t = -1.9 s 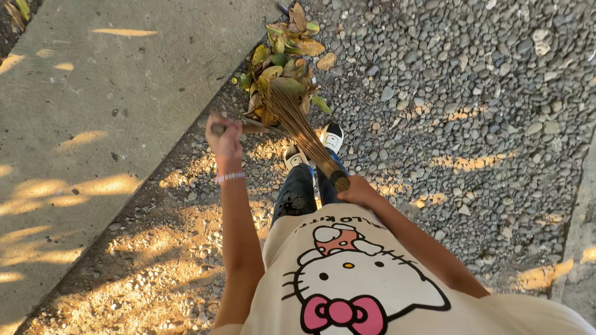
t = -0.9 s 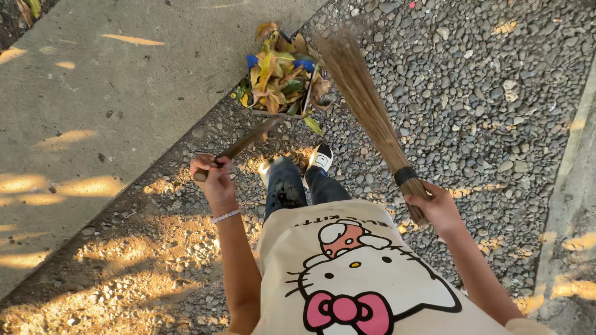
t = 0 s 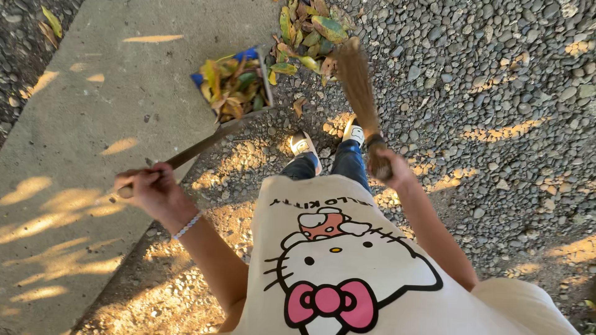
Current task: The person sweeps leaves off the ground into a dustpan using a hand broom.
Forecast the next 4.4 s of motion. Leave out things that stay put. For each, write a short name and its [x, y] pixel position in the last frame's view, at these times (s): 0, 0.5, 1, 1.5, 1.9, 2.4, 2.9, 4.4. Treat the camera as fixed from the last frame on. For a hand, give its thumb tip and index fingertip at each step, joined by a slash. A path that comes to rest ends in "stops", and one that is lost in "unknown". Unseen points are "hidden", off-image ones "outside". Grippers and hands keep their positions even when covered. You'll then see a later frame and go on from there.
brown stick hand broom: [363, 102] [322, 115] [292, 87] [305, 87] [330, 113] [362, 111] [353, 72] [322, 79]
blue dustpan with long wooden handle: [235, 90] [189, 134] [199, 161] [210, 149] [233, 115] [254, 75] [253, 81] [224, 101]
pile of yellow-green leaves: [309, 37] [309, 37] [314, 35] [317, 38] [311, 39] [310, 30] [287, 26] [264, 20]
left hand: [154, 173]/[133, 179] [132, 244]/[120, 260] [139, 284]/[137, 299] [156, 240]/[145, 255] [165, 152]/[151, 163] [190, 116]/[175, 124] [195, 140]/[184, 145] [176, 179]/[160, 184]
right hand: [380, 151]/[380, 150] [343, 154]/[349, 158] [311, 133]/[319, 130] [326, 126]/[330, 123] [365, 139]/[366, 137] [386, 150]/[387, 151] [380, 119]/[377, 120] [352, 127]/[348, 130]

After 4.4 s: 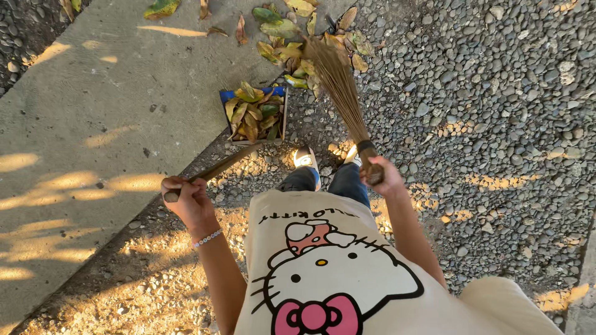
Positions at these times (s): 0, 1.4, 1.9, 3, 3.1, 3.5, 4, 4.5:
brown stick hand broom: [346, 107] [328, 65] [380, 53] [360, 56] [354, 50] [329, 75] [299, 83] [307, 85]
blue dustpan with long wooden handle: [255, 115] [264, 122] [292, 103] [280, 87] [273, 90] [239, 94] [208, 117] [202, 119]
pile of yellow-green leaves: [303, 42] [314, 17] [307, 13] outside outside [274, 14] [267, 18] [259, 21]
left hand: [194, 185]/[178, 188] [210, 201]/[197, 210] [246, 205]/[231, 212] [238, 181]/[226, 191] [228, 179]/[213, 189] [192, 194]/[179, 206] [165, 196]/[151, 205] [151, 206]/[140, 218]
right hand: [369, 158]/[363, 159] [373, 133]/[368, 130] [401, 89]/[398, 92] [395, 90]/[392, 94] [409, 98]/[400, 101] [352, 100]/[353, 105] [329, 127]/[329, 129] [340, 125]/[342, 127]

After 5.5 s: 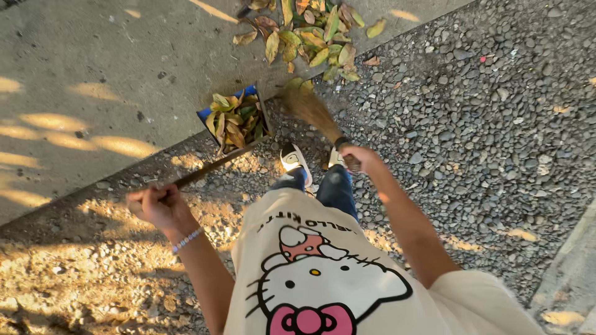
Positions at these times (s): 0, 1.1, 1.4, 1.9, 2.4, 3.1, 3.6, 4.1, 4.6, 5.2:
brown stick hand broom: [319, 121] [337, 108] [310, 129] [386, 113] [405, 76] [397, 85] [460, 98] [404, 84] [386, 60] [391, 69]
blue dustpan with long wooden handle: [237, 121] [227, 129] [230, 129] [241, 124] [273, 97] [321, 69] [325, 69] [313, 85] [298, 100] [291, 119]
pile of yellow-green leaves: [307, 35] [307, 35] [307, 35] [307, 35] outside outside outside outside [330, 8] [328, 7]
left hand: [158, 189]/[141, 198] [154, 205]/[133, 213] [151, 197]/[132, 203] [170, 183]/[152, 191] [197, 182]/[175, 189] [242, 153]/[216, 157] [248, 147]/[225, 152] [230, 168]/[219, 176] [230, 194]/[206, 201] [224, 215]/[203, 226]
right hand: [340, 156]/[341, 157] [345, 179]/[349, 174] [332, 160]/[335, 162] [379, 140]/[377, 141] [428, 120]/[411, 124] [410, 112]/[403, 119] [480, 143]/[461, 141] [438, 142]/[426, 145] [425, 113]/[408, 119] [433, 124]/[410, 128]

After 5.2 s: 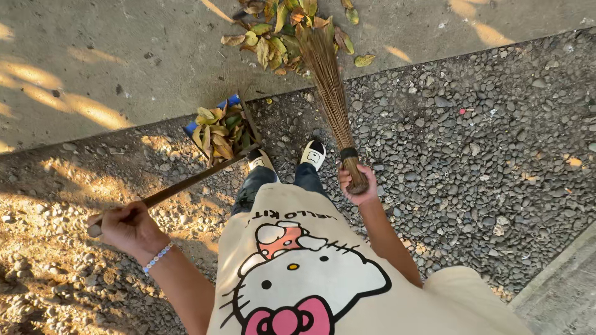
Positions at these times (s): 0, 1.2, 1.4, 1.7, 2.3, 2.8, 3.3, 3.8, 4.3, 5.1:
brown stick hand broom: [334, 107] [318, 93] [318, 94] [286, 69] [373, 57] [253, 42] [313, 65] [215, 68] [168, 65] [212, 59]
blue dustpan with long wooden handle: [223, 132] [189, 61] [169, 41] [157, 26] [183, 27] [192, 20] [171, 25] [143, 25] [140, 28] [136, 28]
pile of yellow-green leaves: [289, 35] [262, 13] [272, 14] [266, 0] outside outside outside outside outside outside
left hand: [123, 210]/[97, 216] [89, 106]/[62, 102] [68, 82]/[40, 80] [75, 64]/[52, 60] [84, 36]/[67, 25] [119, 24]/[107, 17] [126, 19]/[118, 18] [121, 4]/outside [106, 3]/[101, 2] [106, 5]/[98, 4]
right hand: [362, 168]/[344, 167] [329, 164]/[317, 163] [303, 119]/[304, 124] [281, 103]/[282, 108] [353, 75]/[356, 81] [268, 95]/[272, 98] [314, 103]/[318, 109] [199, 98]/[204, 104] [171, 108]/[176, 113] [201, 95]/[208, 100]

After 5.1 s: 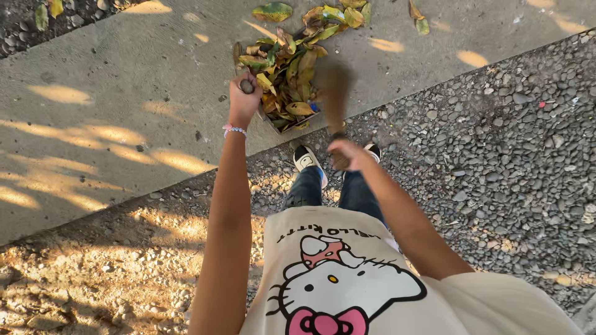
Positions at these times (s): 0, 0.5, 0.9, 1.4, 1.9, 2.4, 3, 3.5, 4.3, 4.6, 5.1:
brown stick hand broom: [335, 110] [298, 130] [318, 137] [363, 137] [319, 140] [265, 145] [402, 71] [536, 13] outside outside [423, 6]
blue dustpan with long wooden handle: [287, 102] [283, 107] [271, 102] [252, 96] [205, 86] [167, 108] [199, 98] [282, 48] [317, 38] [289, 63] [245, 91]
pile of yellow-green leaves: [293, 51] [287, 49] [273, 51] [285, 46] [304, 32] [304, 32] [304, 32] [304, 32] [304, 32] [292, 36] [287, 34]
left hand: [259, 86]/[254, 88] [218, 89]/[218, 101] [179, 132]/[190, 141] [119, 191]/[145, 192] [46, 298]/[88, 284] outside [37, 323]/[82, 307] [122, 262]/[164, 252] [202, 204]/[236, 198] [186, 238]/[219, 228] [139, 164]/[149, 174]
right hand: [329, 148]/[332, 149] [309, 184]/[319, 182] [362, 205]/[373, 197] [380, 192]/[382, 193] [342, 181]/[349, 179] [293, 162]/[298, 165] [472, 117]/[458, 121] [526, 22]/[520, 31] outside [393, 21]/[400, 18] [465, 54]/[467, 50]

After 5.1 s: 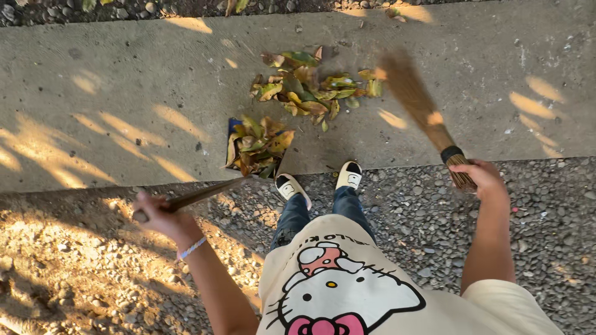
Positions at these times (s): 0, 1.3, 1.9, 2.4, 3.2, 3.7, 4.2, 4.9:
brown stick hand broom: [426, 116] [262, 162] [279, 167] [348, 159] [311, 157] [300, 144] [284, 169] [225, 113]
blue dustpan with long wooden handle: [256, 149] [229, 140] [223, 143] [244, 141] [244, 150] [246, 148] [241, 151] [225, 143]
pile of yellow-green leaves: [309, 87] [277, 85] [270, 89] [272, 96] [273, 94] [275, 89] [272, 87] [272, 85]
left hand: [141, 193]/[147, 203] [202, 124]/[200, 138] [174, 134]/[180, 148] [178, 141]/[183, 152] [206, 141]/[210, 156] [215, 142]/[222, 155] [220, 141]/[225, 152] [222, 143]/[223, 155]
right hand: [451, 168]/[454, 163] [286, 220]/[298, 215] [311, 223]/[319, 212] [391, 214]/[395, 200] [353, 194]/[353, 195] [304, 185]/[314, 180] [310, 218]/[317, 212] [274, 157]/[277, 147]

